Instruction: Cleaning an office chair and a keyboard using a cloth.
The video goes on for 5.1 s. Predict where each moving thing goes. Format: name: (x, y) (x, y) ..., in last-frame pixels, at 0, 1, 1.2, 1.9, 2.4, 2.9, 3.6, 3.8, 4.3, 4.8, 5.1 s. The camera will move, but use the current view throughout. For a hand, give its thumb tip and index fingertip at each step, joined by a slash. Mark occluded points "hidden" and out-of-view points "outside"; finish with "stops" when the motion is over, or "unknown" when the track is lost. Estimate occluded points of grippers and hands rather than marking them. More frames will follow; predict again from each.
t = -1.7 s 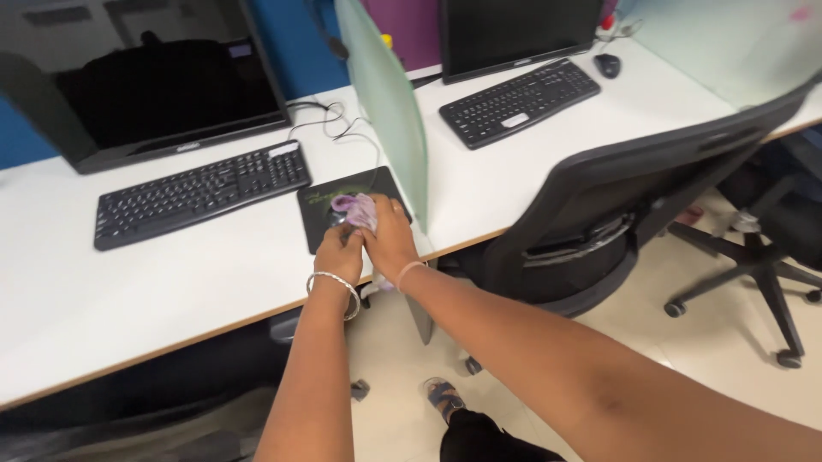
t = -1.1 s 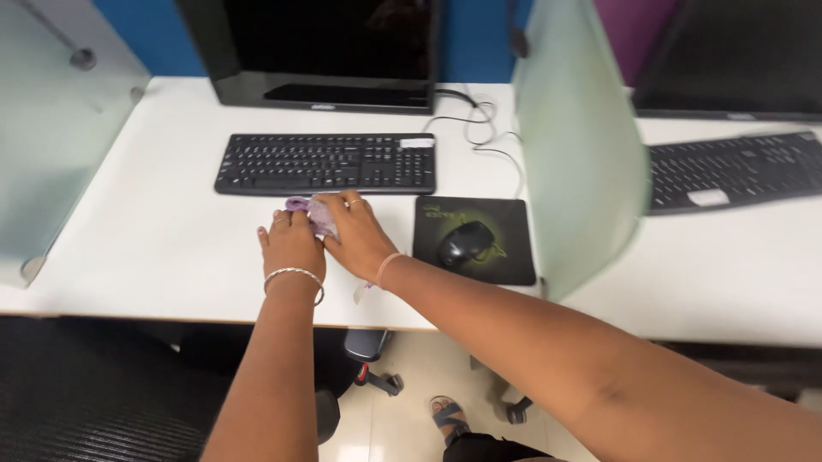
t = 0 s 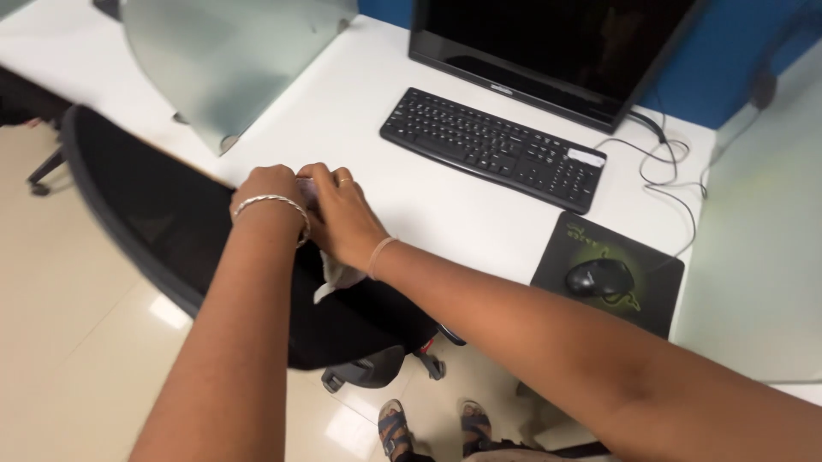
purple and white cloth: (312, 212) (224, 266) (219, 280) (123, 460) outside outside outside outside outside (373, 265) (422, 200)
black mesh-back office chair: (276, 289) (273, 330) (265, 337) (266, 396) (242, 419) (244, 421) outside outside (264, 325) stops
left hand: (293, 212)/(286, 194) (212, 250)/(218, 243) (209, 261)/(211, 257) (94, 432)/(102, 419) outside (60, 450)/(53, 437) outside outside (72, 459)/(59, 447) (364, 270)/(364, 241) (413, 201)/(406, 185)
right hand: (297, 217)/(299, 175) (206, 324)/(243, 265) (197, 343)/(236, 287) outside/(147, 446) outside outside outside outside outside (369, 295)/(382, 249) (436, 226)/(439, 191)

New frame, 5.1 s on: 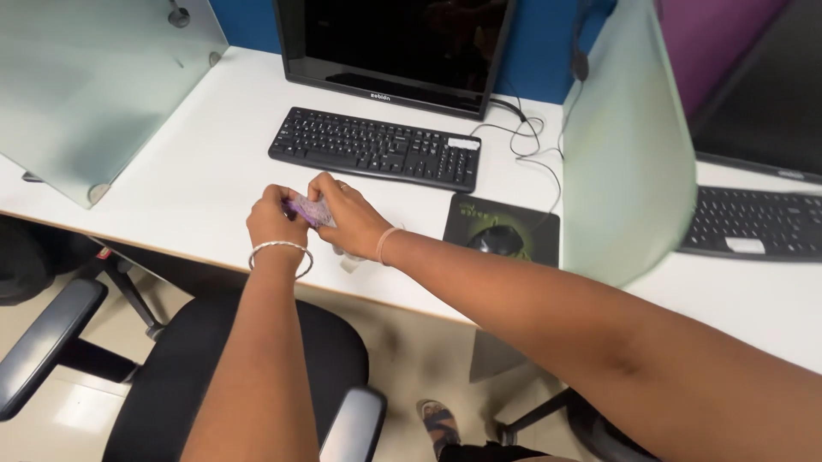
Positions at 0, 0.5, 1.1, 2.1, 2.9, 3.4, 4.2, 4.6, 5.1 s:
purple and white cloth: (310, 212) (357, 220) (356, 180) (362, 155) (366, 167) (356, 144) (355, 107) (351, 114) (339, 113)
left hand: (305, 216)/(294, 202) (342, 227)/(338, 215) (344, 189)/(333, 184) (352, 161)/(347, 155) (351, 172)/(349, 165) (351, 145)/(349, 140) (343, 105)/(341, 99) (335, 120)/(335, 112) (291, 110)/(290, 104)
right hand: (323, 233)/(319, 199) (370, 223)/(357, 205) (374, 179)/(355, 168) (382, 161)/(367, 144) (388, 171)/(368, 156) (374, 154)/(363, 134) (371, 123)/(360, 105) (371, 124)/(358, 110) (348, 129)/(339, 111)

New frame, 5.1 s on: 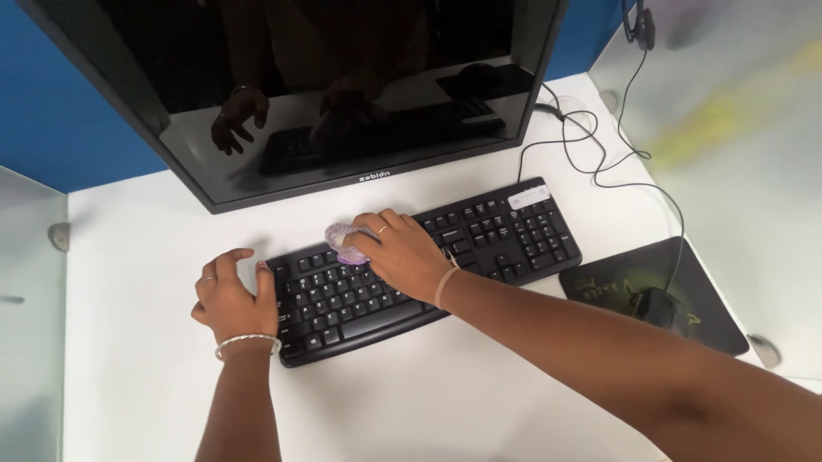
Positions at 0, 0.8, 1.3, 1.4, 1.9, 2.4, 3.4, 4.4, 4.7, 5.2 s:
purple and white cloth: (348, 243) (335, 238) (330, 234) (330, 235) (327, 254) (333, 249) (326, 252) (332, 251) (330, 251) (348, 253)
left hand: (262, 267)/(253, 255) (275, 233)/(286, 216) (277, 240)/(295, 226) (280, 241)/(295, 226) (282, 249)/(287, 239) (287, 286)/(254, 267) (269, 278)/(258, 260) (276, 280)/(263, 263) stops
right hand: (372, 256)/(347, 241) (342, 261)/(322, 232) (342, 259)/(326, 234) (343, 256)/(327, 235) (354, 278)/(324, 256) (363, 272)/(324, 259) (355, 280)/(320, 265) (361, 283)/(325, 264) (363, 281)/(328, 262) (392, 283)/(358, 272)

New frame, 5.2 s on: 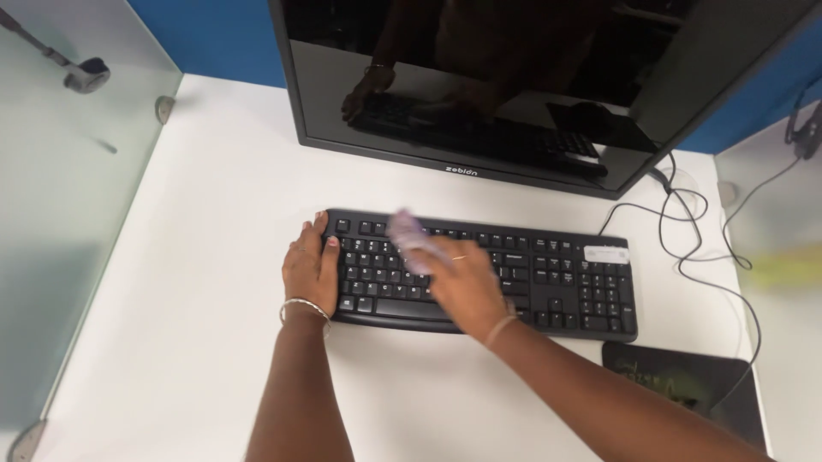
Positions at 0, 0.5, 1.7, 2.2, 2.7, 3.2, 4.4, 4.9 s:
purple and white cloth: (411, 240) (418, 235) (383, 242) (350, 266) (312, 272) (333, 237) (289, 302) (231, 432)
left hand: (331, 238)/(324, 214) (325, 238)/(328, 212) (334, 234)/(328, 203) (329, 252)/(326, 235) (302, 260)/(306, 237) (322, 227)/(338, 217) (287, 290)/(295, 285) (249, 410)/(260, 395)
right hand: (440, 286)/(413, 262) (437, 274)/(415, 248) (395, 282)/(374, 264) (363, 303)/(338, 278) (305, 306)/(297, 261) (305, 267)/(307, 220) (271, 341)/(279, 296) outside/(227, 432)

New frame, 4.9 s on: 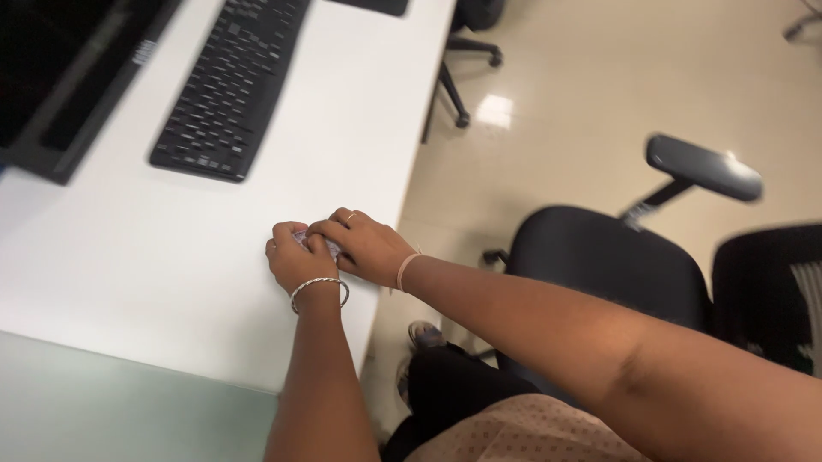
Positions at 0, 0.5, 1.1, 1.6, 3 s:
purple and white cloth: (319, 245) (444, 288) (626, 389) (695, 389) (689, 455)
black mesh-back office chair: (655, 295) (655, 295) (655, 295) (655, 295) (651, 322)
left hand: (308, 237)/(300, 230) (437, 280)/(435, 269) (616, 379)/(616, 363) (685, 393)/(676, 381) outside/(646, 432)
right hand: (332, 261)/(311, 237) (463, 309)/(449, 280) (652, 425)/(644, 390) (706, 443)/(717, 409) outside/(687, 443)

